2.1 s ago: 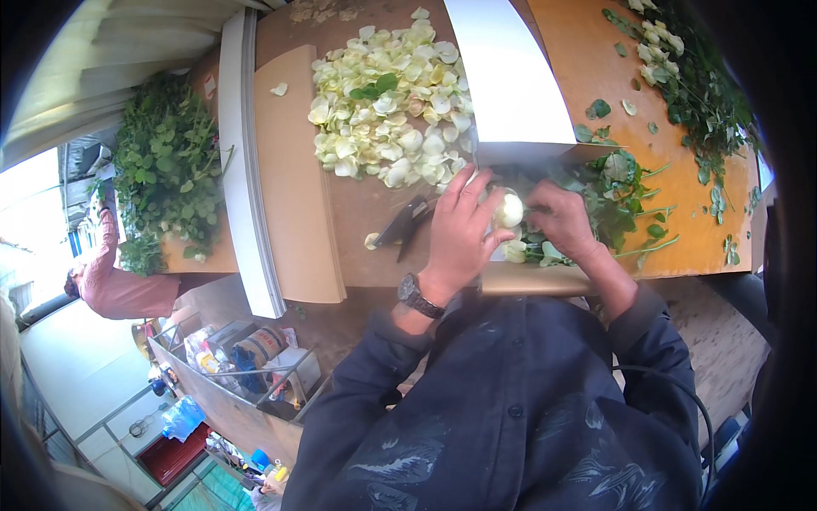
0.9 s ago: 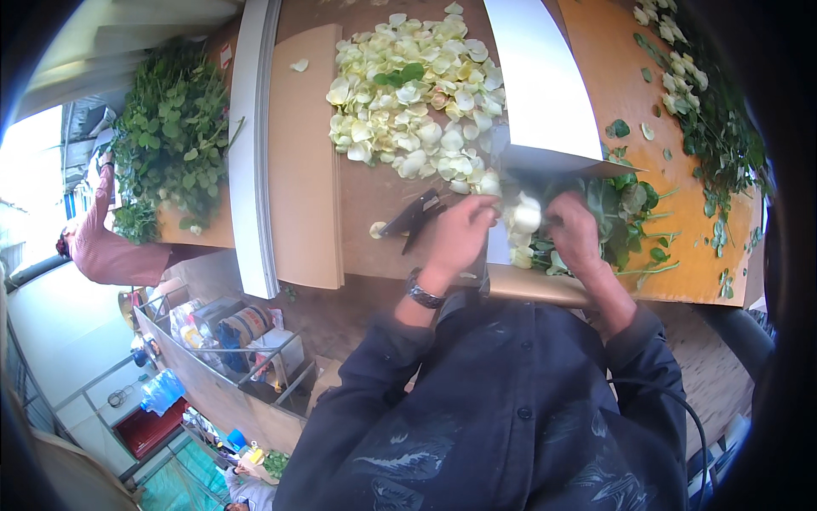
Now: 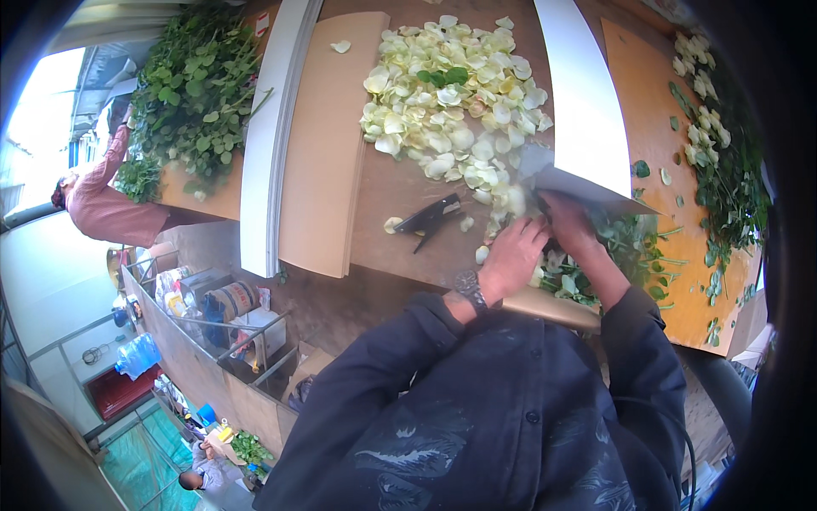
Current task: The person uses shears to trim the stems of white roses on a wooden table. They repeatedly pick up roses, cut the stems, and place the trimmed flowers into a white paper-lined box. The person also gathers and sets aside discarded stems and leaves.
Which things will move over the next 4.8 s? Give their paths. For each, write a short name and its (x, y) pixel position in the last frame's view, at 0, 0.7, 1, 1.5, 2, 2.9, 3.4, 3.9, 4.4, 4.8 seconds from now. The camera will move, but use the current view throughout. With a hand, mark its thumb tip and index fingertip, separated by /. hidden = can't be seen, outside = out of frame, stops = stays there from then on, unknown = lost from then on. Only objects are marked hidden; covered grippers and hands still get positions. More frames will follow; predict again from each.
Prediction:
white rose with leafy stem: hidden hidden (544, 218) (529, 239) (527, 246) (545, 202) (524, 200) (540, 201) (560, 218) hidden
left hand: (535, 251)/(549, 228) (536, 254)/(550, 235) (533, 243)/(544, 223) (535, 248)/(530, 215) (523, 219)/(528, 218) (546, 235)/(526, 176) (538, 215)/(547, 227) (504, 223)/(495, 206) (545, 235)/(547, 215) (541, 229)/(547, 208)
right hand: (552, 212)/(543, 193) (553, 221)/(541, 206) (576, 221)/(569, 212) (554, 227)/(552, 227) (551, 233)/(548, 234) (562, 223)/(557, 212) (547, 219)/(546, 206) (569, 220)/(566, 204) (602, 227)/(597, 220) unknown

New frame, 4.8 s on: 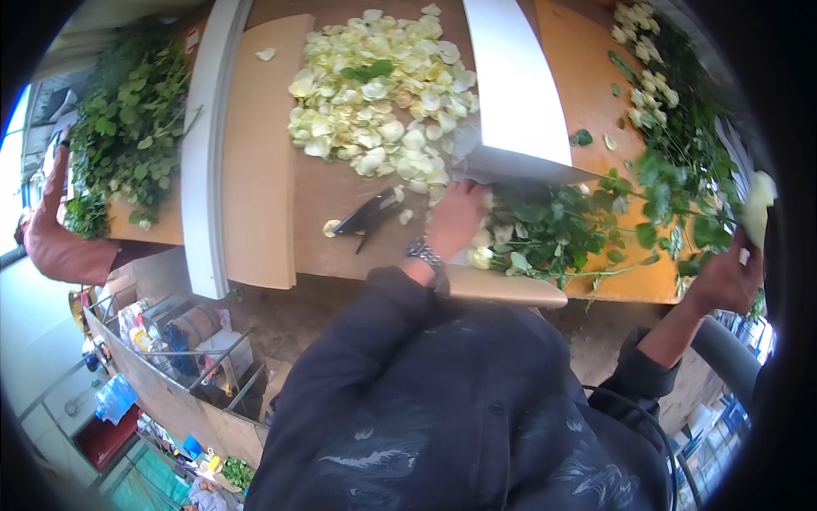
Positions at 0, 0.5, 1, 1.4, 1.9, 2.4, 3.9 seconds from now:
white rose with leafy stem: (753, 207) (549, 236) (495, 188) stops
left hand: (484, 211)/(487, 189) (485, 197)/(483, 178) (474, 190)/(477, 172) (461, 213)/(455, 190) (458, 231)/(456, 220) (461, 236)/(464, 226) (469, 220)/(461, 197)
right hand: (736, 228)/(745, 219) (590, 233)/(584, 230) (525, 209)/(520, 201) (519, 210)/(512, 201) (503, 258)/(501, 250) (500, 262)/(493, 255) (491, 262)/(492, 242)

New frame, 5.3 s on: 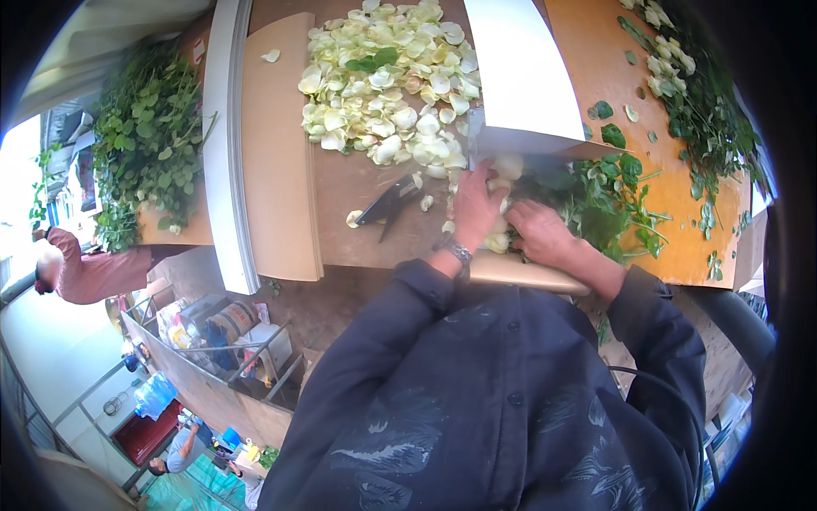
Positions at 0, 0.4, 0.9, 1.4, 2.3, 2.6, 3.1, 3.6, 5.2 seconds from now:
long white cardboard wrapping sheet: (526, 77) (526, 77) (526, 77) (526, 77) (526, 77) (526, 77) (526, 77) (526, 77) (580, 60)
left hand: (504, 192)/(493, 164) (504, 194)/(490, 156) (504, 195)/(484, 157) (481, 181)/(464, 157) (492, 213)/(488, 200) (492, 210)/(489, 196) (443, 174)/(444, 165) (462, 135)/(461, 126) (509, 150)/(511, 105)
right hand: (518, 244)/(513, 223) (535, 181)/(535, 165) (530, 171)/(528, 159) (529, 186)/(518, 159) (520, 189)/(513, 159) (519, 188)/(513, 159) (539, 188)/(529, 163) (522, 187)/(516, 163) (582, 181)/(575, 162)

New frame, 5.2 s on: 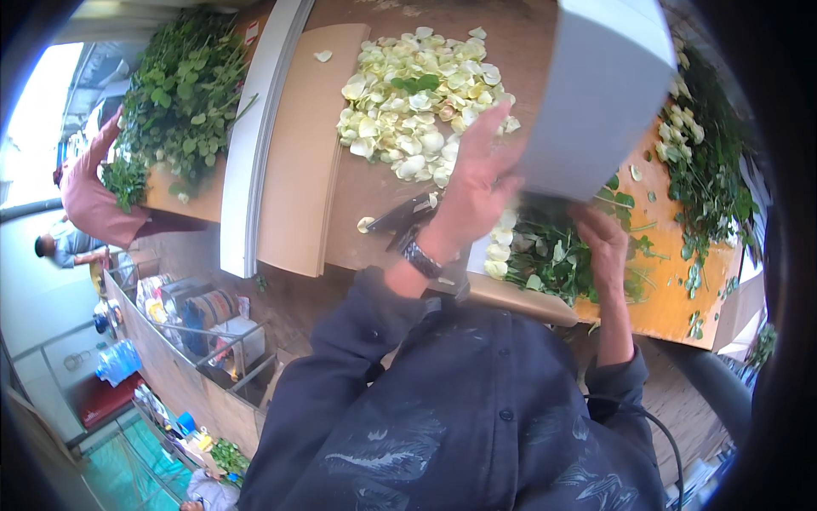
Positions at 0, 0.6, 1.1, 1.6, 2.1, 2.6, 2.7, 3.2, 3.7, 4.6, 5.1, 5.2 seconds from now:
black plier stapler: (401, 218) (401, 218) (390, 218) (412, 210) (443, 266) (447, 270) (451, 268) (454, 275) (423, 248) hidden hidden hidden
long white cardboard wrapping sheet: (597, 115) (608, 212) (599, 180) (614, 208) (632, 230) (628, 230) (628, 229) (615, 204) (526, 98) stops
bunch of white roses: hidden hidden hidden hidden hidden hidden hidden hidden (696, 181) (709, 174) (702, 191) (710, 192)
left hand: (526, 180)/(534, 141) (490, 274)/(492, 270) (443, 242)/(439, 212) (413, 227)/(400, 211) (440, 290)/(435, 252) (426, 280)/(440, 253) (431, 277)/(445, 251) (426, 268)/(429, 264) (411, 260)/(408, 228) (366, 387)/(340, 378) (493, 357)/(469, 342) (534, 338)/(519, 317)
right hand: (582, 224)/(578, 206) (537, 251)/(530, 206) (514, 264)/(507, 220) (521, 288)/(501, 241) (515, 287)/(496, 244) (514, 285)/(495, 242) (514, 284)/(495, 241) (513, 287)/(495, 242) (591, 248)/(592, 236) (689, 174)/(688, 162) (678, 204)/(677, 190) (687, 206)/(685, 195)

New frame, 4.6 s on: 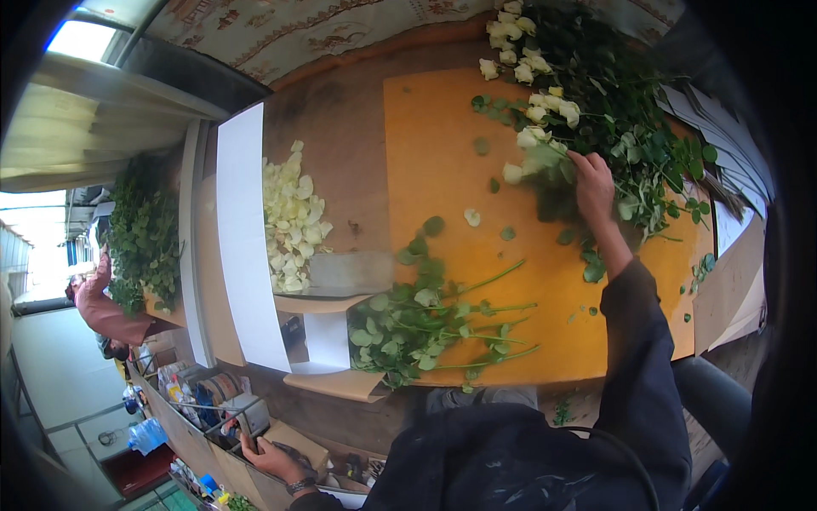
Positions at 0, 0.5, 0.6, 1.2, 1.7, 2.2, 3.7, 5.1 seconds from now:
long white cardboard wrapping sheet: (245, 255) (245, 255) (245, 255) (245, 255) (245, 255) (245, 255) (304, 387) (359, 440)
bunch of white roses: (581, 166) (583, 192) (591, 190) (591, 171) (600, 153) hidden (344, 349) (287, 348)
left hand: (258, 438)/(241, 431) (252, 422)/(231, 411) (258, 414)/(236, 402) (357, 370)/(358, 353) (389, 350)/(394, 335) (435, 322)/(443, 309) (259, 414)/(263, 398) (182, 497)/(184, 509)
right hand: (579, 170)/(570, 157) (580, 212)/(573, 196) (590, 211)/(583, 198) (601, 179)/(590, 165) (600, 164)/(590, 144) (742, 136)/(738, 115) (434, 338)/(423, 324) (373, 348)/(359, 331)

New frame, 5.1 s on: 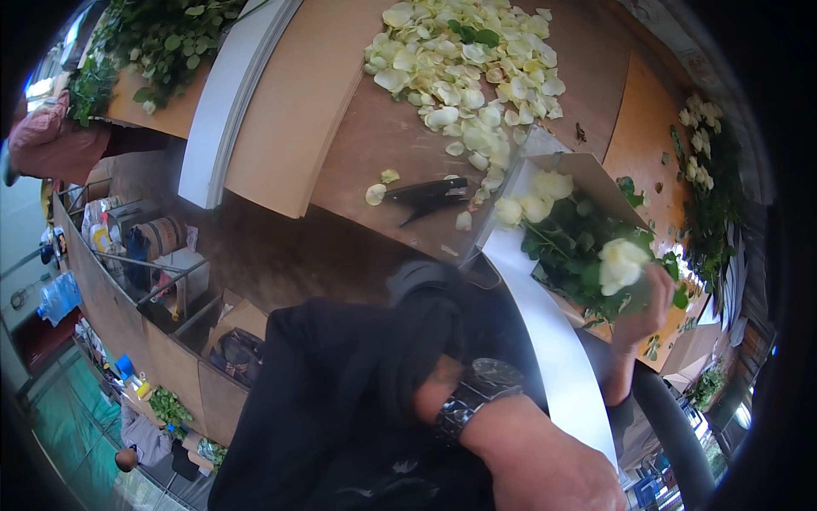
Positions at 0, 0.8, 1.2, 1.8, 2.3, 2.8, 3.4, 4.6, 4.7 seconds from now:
long white cardboard wrapping sheet: (566, 370) (543, 417) (566, 408) (587, 417) stops
left hand: outside (512, 239)/(527, 219) (572, 422)/(588, 411) (499, 213)/(513, 198) (508, 237)/(516, 223) (514, 248)/(521, 235) (512, 245)/(523, 235) (510, 224)/(535, 201) (513, 225)/(541, 200)
right hand: (639, 278)/(648, 260) (552, 294)/(549, 285) (575, 287)/(581, 285) (539, 278)/(537, 267) (543, 283)/(541, 276) (546, 275)/(544, 267) (543, 224)/(549, 212) (526, 224)/(529, 216) (525, 225)/(528, 216)

